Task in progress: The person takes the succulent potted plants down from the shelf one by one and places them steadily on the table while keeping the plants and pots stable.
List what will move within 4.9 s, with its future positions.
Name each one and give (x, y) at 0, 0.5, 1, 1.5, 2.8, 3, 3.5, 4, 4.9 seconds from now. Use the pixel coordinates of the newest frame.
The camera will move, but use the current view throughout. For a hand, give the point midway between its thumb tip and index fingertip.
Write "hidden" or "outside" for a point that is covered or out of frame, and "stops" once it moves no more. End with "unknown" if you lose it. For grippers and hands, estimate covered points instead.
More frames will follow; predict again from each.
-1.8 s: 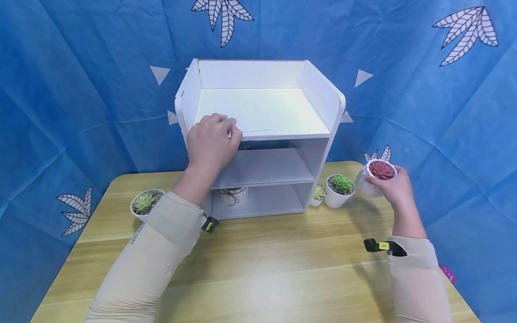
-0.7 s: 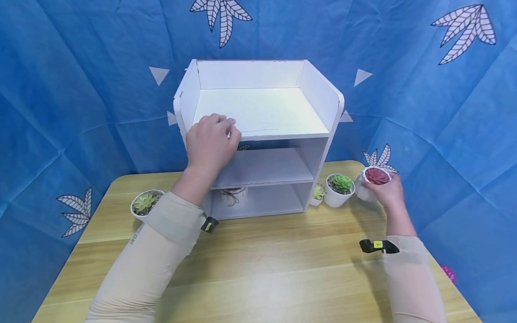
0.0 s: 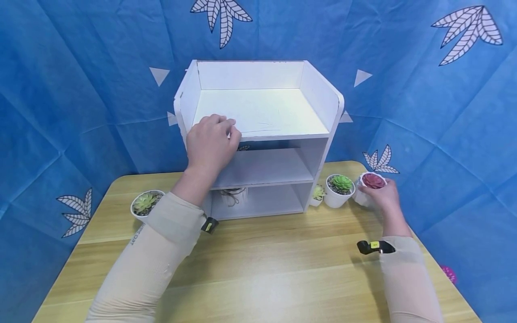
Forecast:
red succulent in ribbed white pot: (369, 188) (367, 191) (365, 193) (363, 194) stops

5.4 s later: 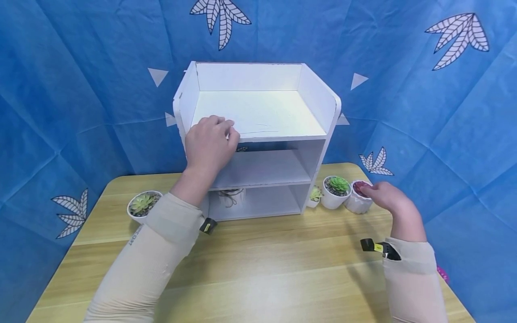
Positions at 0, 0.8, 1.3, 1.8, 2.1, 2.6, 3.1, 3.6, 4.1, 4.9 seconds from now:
right hand: (363, 191) (357, 181) (354, 175) (348, 166) (341, 158) (332, 152) (324, 147) (315, 140) (308, 131) (292, 118)

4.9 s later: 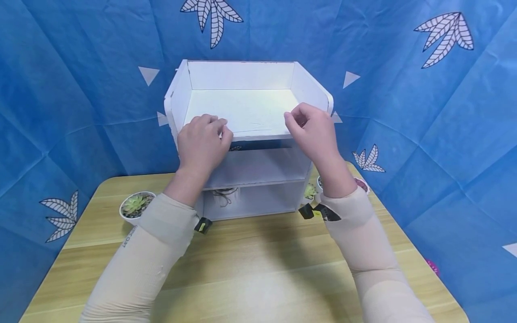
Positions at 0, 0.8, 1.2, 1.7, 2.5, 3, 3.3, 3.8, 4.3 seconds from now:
left hand: (221, 122) (222, 123) (222, 122) (222, 122) (222, 124) (224, 129) (223, 133) (222, 141) (222, 153)
right hand: (285, 117) (272, 119) (270, 119) (269, 122) stops

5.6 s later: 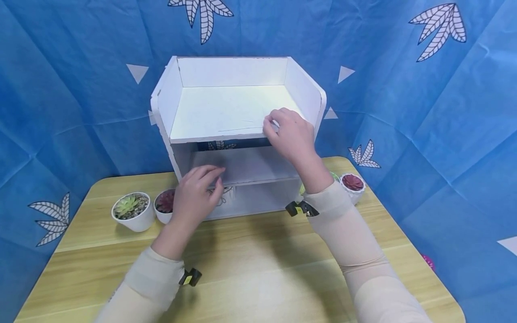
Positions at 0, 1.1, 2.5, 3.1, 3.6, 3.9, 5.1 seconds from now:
left hand: (218, 174) (222, 190) (222, 196) (216, 193) (215, 187) (216, 184) (221, 182)

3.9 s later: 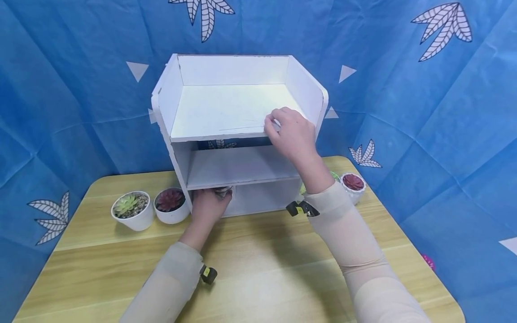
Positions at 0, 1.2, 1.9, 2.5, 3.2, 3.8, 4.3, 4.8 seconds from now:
green-brown succulent in scalloped white pot with twine: (223, 194) (222, 192) (222, 192) (222, 196) (221, 201) (220, 206) (219, 210) (217, 213)

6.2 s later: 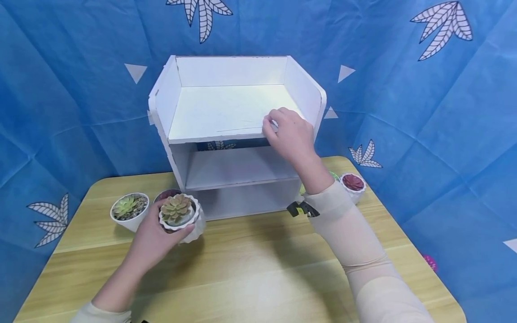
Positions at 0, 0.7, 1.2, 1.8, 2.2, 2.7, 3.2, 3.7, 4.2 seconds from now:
green-brown succulent in scalloped white pot with twine: (182, 218) (151, 212) (124, 209) (86, 207) (70, 208) (66, 208) (69, 210) (74, 214) (85, 219)
left hand: (175, 213) (141, 206) (113, 204) (79, 201) (57, 202) (51, 202) (55, 205) (62, 208) (74, 213)

